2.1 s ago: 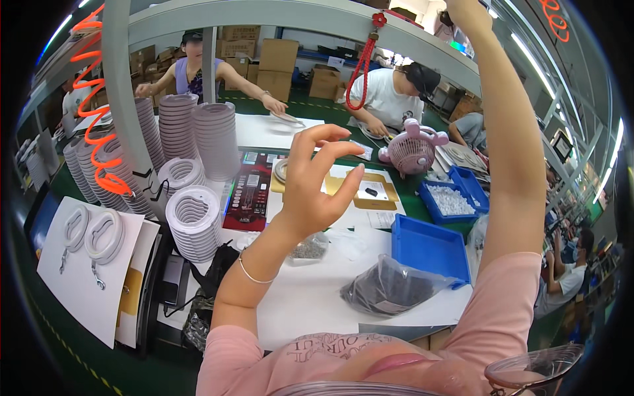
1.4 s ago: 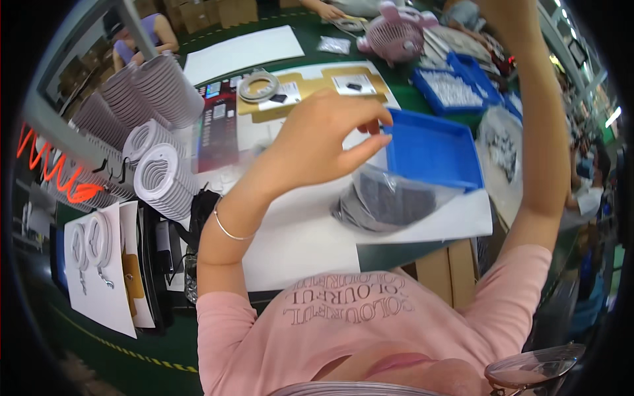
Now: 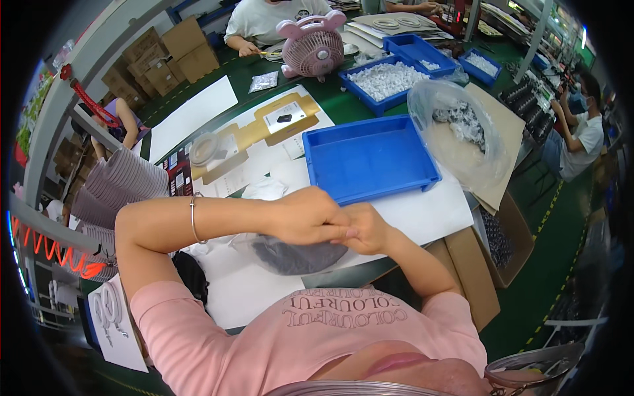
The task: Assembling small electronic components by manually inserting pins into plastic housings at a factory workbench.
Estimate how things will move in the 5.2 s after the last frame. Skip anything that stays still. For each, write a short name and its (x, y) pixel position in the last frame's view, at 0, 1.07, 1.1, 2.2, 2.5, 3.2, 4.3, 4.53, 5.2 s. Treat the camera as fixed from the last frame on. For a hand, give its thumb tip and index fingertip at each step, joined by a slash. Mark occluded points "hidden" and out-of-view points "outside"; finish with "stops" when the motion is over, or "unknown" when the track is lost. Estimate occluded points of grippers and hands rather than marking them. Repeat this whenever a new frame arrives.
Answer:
large clear bag of dark gray parts: (299, 253) (285, 265) (283, 265) (290, 260) (314, 250) (301, 245) (302, 249) (301, 249) (300, 222)
left hand: (351, 236)/(327, 238) (330, 258)/(296, 245) (334, 260)/(297, 245) (329, 254)/(308, 249) (299, 270)/(277, 262) (271, 259)/(270, 238) (295, 273)/(285, 234) (294, 278)/(288, 239) (289, 270)/(259, 208)
right hand: (330, 242)/(331, 235) (333, 256)/(349, 247) (334, 256)/(349, 247) (336, 258)/(354, 248) (345, 267)/(364, 260) (335, 255)/(349, 242) (341, 280)/(337, 226) (332, 279)/(334, 226) (326, 251)/(328, 224)

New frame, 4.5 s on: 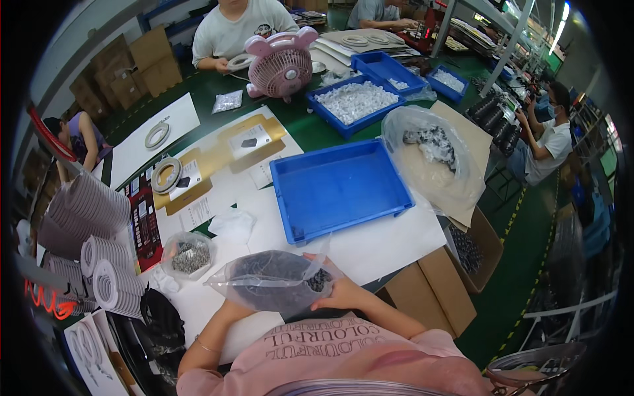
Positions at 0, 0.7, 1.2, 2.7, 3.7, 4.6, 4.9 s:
large clear bag of dark gray parts: (274, 280) (274, 256) (267, 220) (270, 172) (284, 167) stops
left hand: (270, 309)/(260, 270) (267, 307)/(230, 244) (263, 235)/(241, 179) (275, 214)/(241, 177) (288, 197)/(252, 154) (289, 191)/(258, 151) (284, 200)/(257, 161)
right hand: (312, 311)/(309, 257) (303, 285)/(301, 255) (311, 218)/(271, 215) (314, 181)/(288, 173) (344, 168)/(308, 155) (352, 167)/(310, 150) (335, 165)/(306, 153)

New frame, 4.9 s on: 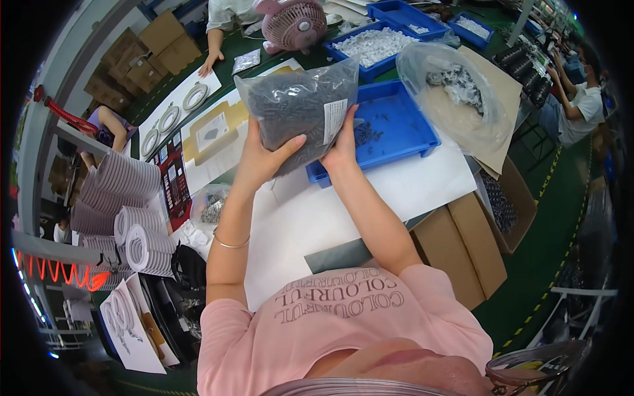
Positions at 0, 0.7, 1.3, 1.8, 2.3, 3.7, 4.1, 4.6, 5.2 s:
large clear bag of dark gray parts: (299, 110) (287, 106) (290, 105) (291, 106) (296, 109) (267, 99) (255, 86) (268, 64) (330, 65)
left hand: (302, 140)/(273, 106) (276, 115)/(261, 101) (280, 117)/(268, 105) (279, 121)/(268, 106) (284, 128)/(268, 108) (255, 145)/(291, 113) (266, 119)/(290, 99) (265, 92)/(253, 93) (274, 117)/(267, 110)
right hand: (355, 105)/(324, 97) (354, 107)/(328, 98) (354, 110)/(336, 100) (356, 115)/(344, 110) (374, 121)/(360, 112) (307, 33)/(288, 42) outside/(271, 16) (287, 13)/(297, 8) (350, 33)/(356, 31)

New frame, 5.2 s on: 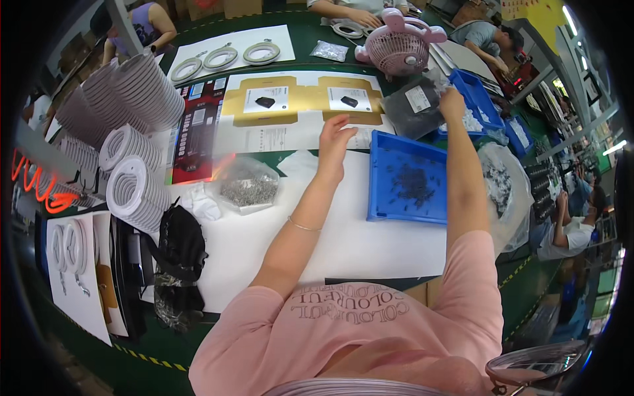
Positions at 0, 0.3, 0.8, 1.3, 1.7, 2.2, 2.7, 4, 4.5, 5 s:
handful of white plastic housings: hidden hidden hidden hidden hidden hidden (471, 121) (333, 215) (346, 224) (346, 224)
left hand: (357, 129)/(348, 116) (351, 128)/(347, 117) (389, 171)/(387, 137) (367, 181)/(385, 154) (368, 182)/(386, 160) (372, 184)/(389, 163) (374, 181)/(389, 162) (345, 172)/(364, 180) (344, 172)/(361, 177) (365, 181)/(369, 176)
right hand: (440, 89)/(444, 89) (442, 85)/(452, 85) (467, 115)/(469, 115) (429, 119)/(443, 108) (429, 112)/(442, 102) (442, 109)/(449, 103) (475, 111)/(473, 109) (330, 219)/(335, 200) (422, 176)/(424, 176) (406, 185)/(411, 180)

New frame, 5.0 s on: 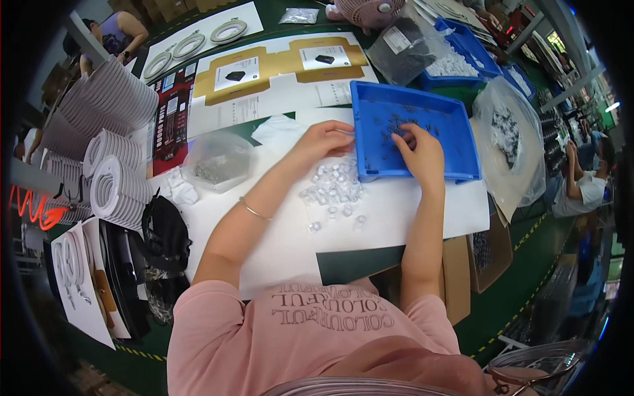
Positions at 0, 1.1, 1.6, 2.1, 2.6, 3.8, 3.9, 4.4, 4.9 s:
small zip bag of white parts: (299, 16) (299, 16) (321, 62) (313, 74) (323, 112) (315, 143) (316, 142) (317, 143) (321, 121)
left hand: (347, 138)/(352, 132) (353, 157)/(358, 146) (351, 148)/(357, 138) (332, 117)/(317, 95) (312, 110)/(310, 81) (311, 122)/(306, 126) (313, 122)/(307, 126) (312, 122)/(306, 125) (327, 142)/(304, 82)
right hand: (396, 138)/(402, 132) (315, 33)/(309, 28) (302, 46)/(309, 38) (317, 71)/(327, 51) (351, 103)/(354, 110) (322, 121)/(328, 127) (323, 121)/(329, 126) (327, 116)/(333, 123) (335, 108)/(342, 113)

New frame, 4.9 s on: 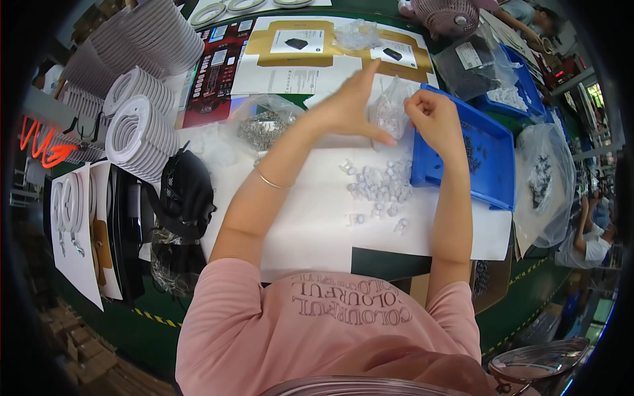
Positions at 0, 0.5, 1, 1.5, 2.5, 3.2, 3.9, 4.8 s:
small zip bag of white parts: (389, 115) (384, 122) (380, 129) (377, 124) (376, 127) (388, 140) (378, 123) (378, 123)
left hand: (389, 138)/(380, 71) (368, 132)/(393, 104) (364, 122)/(393, 105) (355, 115)/(381, 104) (352, 116)/(382, 107) (370, 137)/(384, 126) (380, 178)/(380, 168) (416, 118)/(421, 114)
right hand: (406, 106)/(410, 113) (395, 127)/(404, 129) (390, 142)/(390, 127) (393, 146)/(393, 139) (394, 146)/(393, 143) (417, 155)/(418, 153) (438, 155)/(441, 150) (451, 137)/(447, 134)

